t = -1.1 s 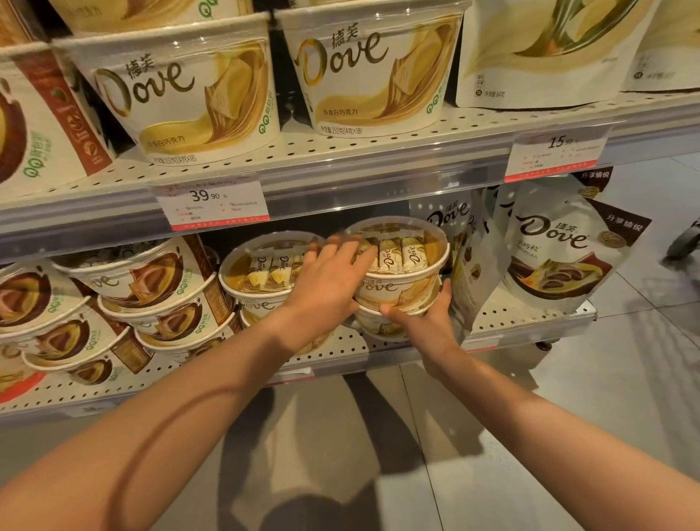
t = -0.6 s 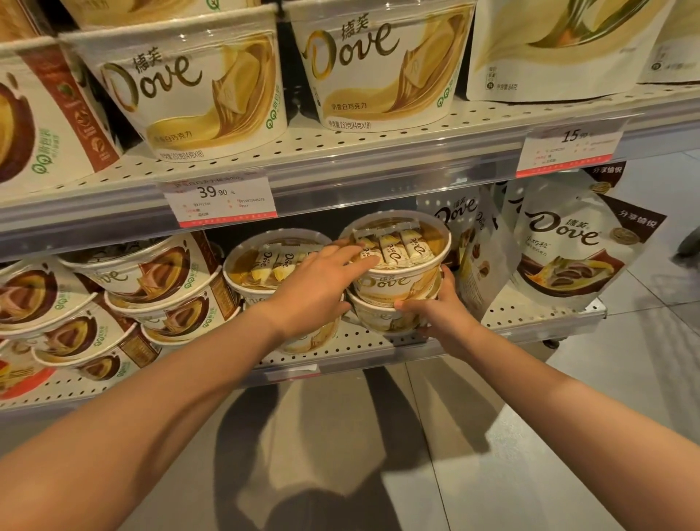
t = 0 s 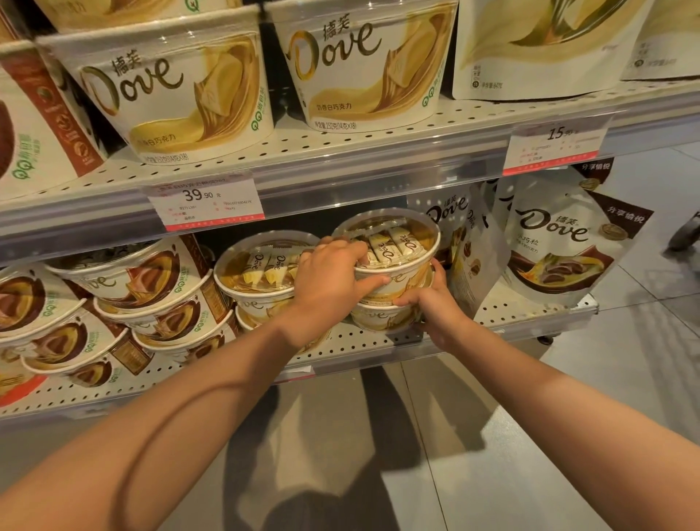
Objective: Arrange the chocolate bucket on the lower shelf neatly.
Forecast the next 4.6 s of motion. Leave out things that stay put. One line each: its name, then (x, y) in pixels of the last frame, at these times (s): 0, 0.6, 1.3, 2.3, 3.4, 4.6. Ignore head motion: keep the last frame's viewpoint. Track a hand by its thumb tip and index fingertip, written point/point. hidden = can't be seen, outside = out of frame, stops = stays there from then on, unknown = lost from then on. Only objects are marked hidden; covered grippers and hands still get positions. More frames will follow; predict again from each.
small white and brown Dove pouch: (477, 254) (477, 254) (498, 261) (492, 255) (486, 264) (486, 264)
small white and brown Dove pouch: (563, 243) (563, 243) (582, 234) (568, 241) stops
left hand: (390, 272)/(368, 265) (410, 279)/(388, 256) (495, 254)/(484, 222) (463, 251)/(455, 247) (384, 292)/(355, 232) (323, 291)/(314, 245)
right hand: (395, 307)/(422, 256) (412, 294)/(420, 253) (585, 226)/(619, 196) (572, 252)/(569, 241) (590, 284)/(609, 266) (387, 296)/(359, 244)

